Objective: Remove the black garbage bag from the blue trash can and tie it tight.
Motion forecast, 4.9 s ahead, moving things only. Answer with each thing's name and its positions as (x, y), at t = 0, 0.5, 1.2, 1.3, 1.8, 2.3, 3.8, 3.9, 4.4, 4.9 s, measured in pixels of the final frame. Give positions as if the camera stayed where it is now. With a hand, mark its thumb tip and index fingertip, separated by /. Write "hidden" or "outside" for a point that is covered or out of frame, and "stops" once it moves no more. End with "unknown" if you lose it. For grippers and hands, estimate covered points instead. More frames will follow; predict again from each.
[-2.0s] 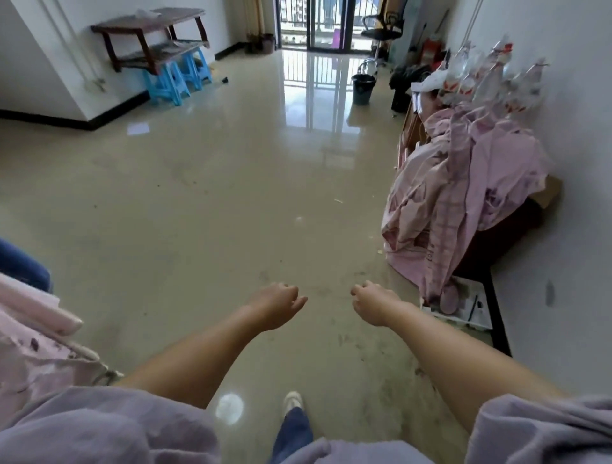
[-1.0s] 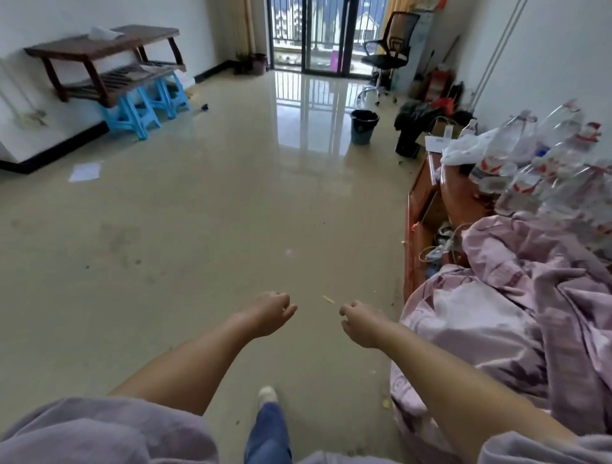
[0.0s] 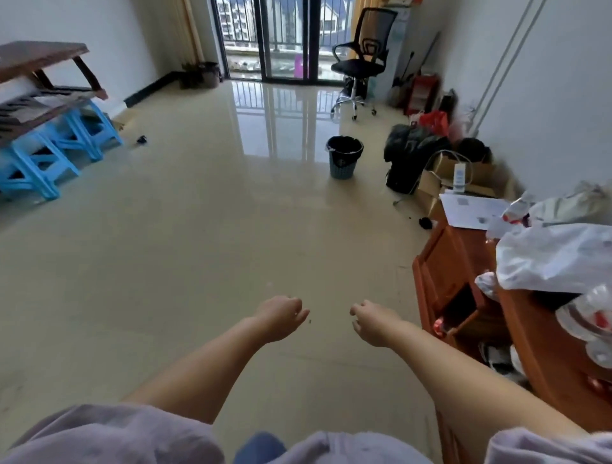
black garbage bag: (344, 147) (344, 147) (344, 147) (344, 147) (344, 147) (344, 147) (336, 134) (336, 134) (335, 131) (333, 127)
left hand: (307, 307)/(295, 314) (288, 191)/(279, 198) (315, 119)/(309, 126) (317, 116)/(311, 123) (310, 93)/(304, 98) (325, 96)/(320, 101) (328, 138)/(330, 140) (327, 137)/(329, 139) (326, 137)/(327, 140) (331, 130)/(332, 133)
right hand: (353, 318)/(353, 312) (323, 201)/(325, 202) (342, 128)/(344, 132) (342, 124)/(343, 129) (332, 104)/(333, 109) (346, 109)/(347, 113) (348, 136)/(344, 141) (346, 137)/(343, 141) (351, 129)/(350, 130) (331, 127)/(334, 128)

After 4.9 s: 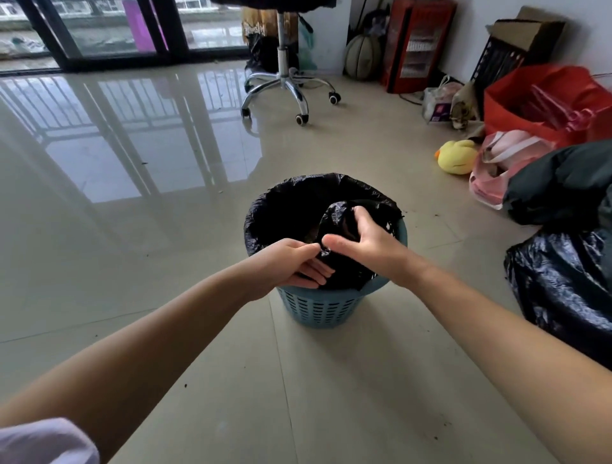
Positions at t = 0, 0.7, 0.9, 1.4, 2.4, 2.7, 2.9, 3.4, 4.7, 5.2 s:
black garbage bag: (322, 225) (319, 242) (317, 241) (324, 287) (330, 291) (331, 291) (336, 296) (339, 307) hidden (386, 311)
blue plastic trash can: (324, 268) (324, 268) (324, 268) (324, 268) (324, 268) (324, 268) (324, 268) (324, 268) hidden (300, 201)
left hand: (321, 245)/(333, 265) (244, 242)/(248, 233) (235, 225)/(235, 207) (327, 252)/(330, 250) (323, 257)/(346, 233) (301, 234)/(327, 210) (292, 285)/(301, 273) (348, 264)/(346, 276) unknown
right hand: (320, 237)/(332, 226) (345, 239)/(327, 244) (366, 238)/(349, 241) (307, 262)/(307, 250) (324, 262)/(314, 245) (344, 265)/(338, 264) (352, 282)/(352, 286) (351, 286)/(354, 291) unknown

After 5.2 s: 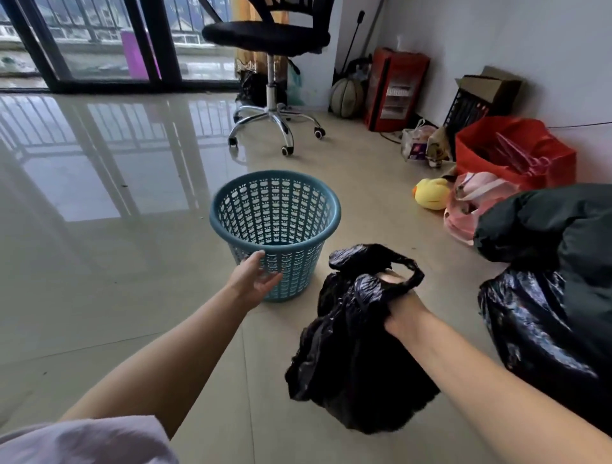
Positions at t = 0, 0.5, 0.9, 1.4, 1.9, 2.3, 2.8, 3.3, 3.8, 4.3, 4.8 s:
black garbage bag: (359, 349) (325, 344) (311, 315) (309, 314) (310, 337) (312, 331) (312, 338) (314, 342) (311, 335) (305, 348) (302, 351)
left hand: (268, 252)/(270, 252) (323, 285)/(323, 268) (231, 197)/(238, 201) (257, 183)/(265, 185) (343, 249)/(358, 240) (304, 236)/(306, 238) (314, 273)/(325, 273) (305, 259)/(327, 281) (279, 270)/(282, 274) (213, 309)/(206, 314) (305, 272)/(298, 285)
right hand: (374, 282)/(367, 270) (327, 283)/(319, 274) (363, 251)/(358, 240) (376, 188)/(375, 194) (311, 253)/(322, 274) (336, 236)/(318, 253) (321, 256)/(315, 284) (324, 266)/(329, 252) (361, 262)/(358, 272) (406, 318)/(402, 332) (353, 248)/(344, 250)

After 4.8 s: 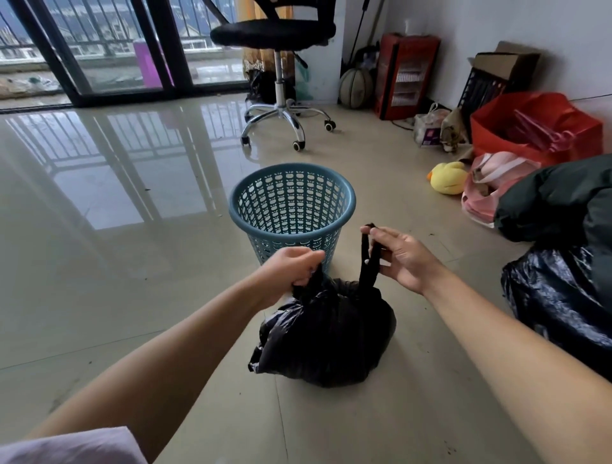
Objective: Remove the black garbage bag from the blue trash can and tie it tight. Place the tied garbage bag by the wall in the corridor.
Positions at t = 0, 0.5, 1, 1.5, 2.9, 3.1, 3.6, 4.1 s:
black garbage bag: (325, 330) (328, 338) (328, 347) (325, 349) hidden hidden hidden hidden
left hand: (323, 256)/(317, 268) (330, 282)/(346, 245) (335, 280)/(326, 291) (331, 298)/(312, 316) unknown
right hand: (369, 231)/(361, 233) (330, 277)/(335, 285) (342, 282)/(348, 292) (339, 304)/(351, 313) unknown

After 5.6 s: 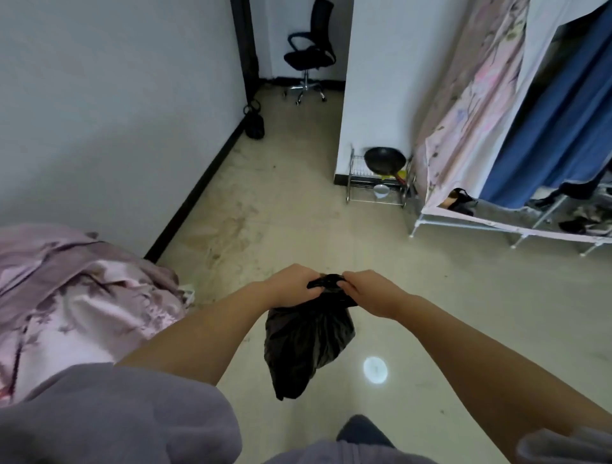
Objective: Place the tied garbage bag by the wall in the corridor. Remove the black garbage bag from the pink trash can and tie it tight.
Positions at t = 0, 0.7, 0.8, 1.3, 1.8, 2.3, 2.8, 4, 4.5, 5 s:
black garbage bag: (307, 335) (316, 222) (308, 212) (282, 166) (275, 141) (263, 127) (259, 126) (248, 151) stops
left hand: (321, 287)/(312, 292) (311, 148)/(304, 150) (303, 137)/(297, 138) (279, 93)/(274, 94) (268, 72)/(265, 73) (254, 63)/(252, 64) (244, 67)/(242, 71) (219, 91)/(219, 93) (222, 64)/(222, 68) (230, 72)/(231, 77)
right hand: (339, 280)/(350, 292) (320, 140)/(325, 148) (311, 130)/(317, 137) (285, 87)/(290, 92) (274, 67)/(277, 73) (259, 59)/(263, 64) (246, 64)/(250, 64) (240, 109)/(239, 110) (228, 64)/(231, 68) (227, 69)/(230, 71)

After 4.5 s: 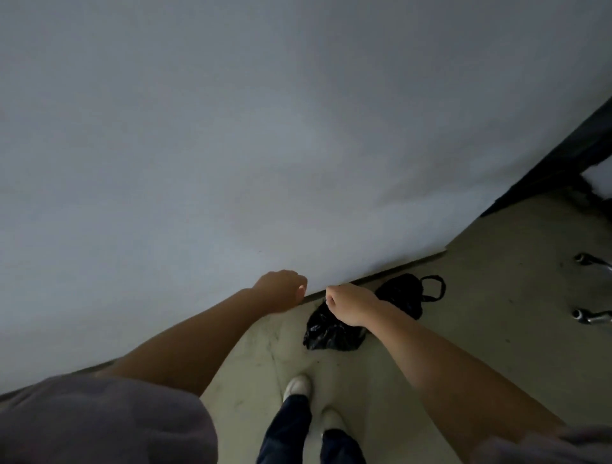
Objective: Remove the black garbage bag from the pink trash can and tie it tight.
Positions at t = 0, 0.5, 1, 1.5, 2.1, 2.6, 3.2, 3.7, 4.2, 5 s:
left hand: (301, 288)/(301, 290) outside/(149, 463) outside outside unknown
right hand: (327, 296)/(333, 301) (210, 391)/(224, 393) outside outside unknown

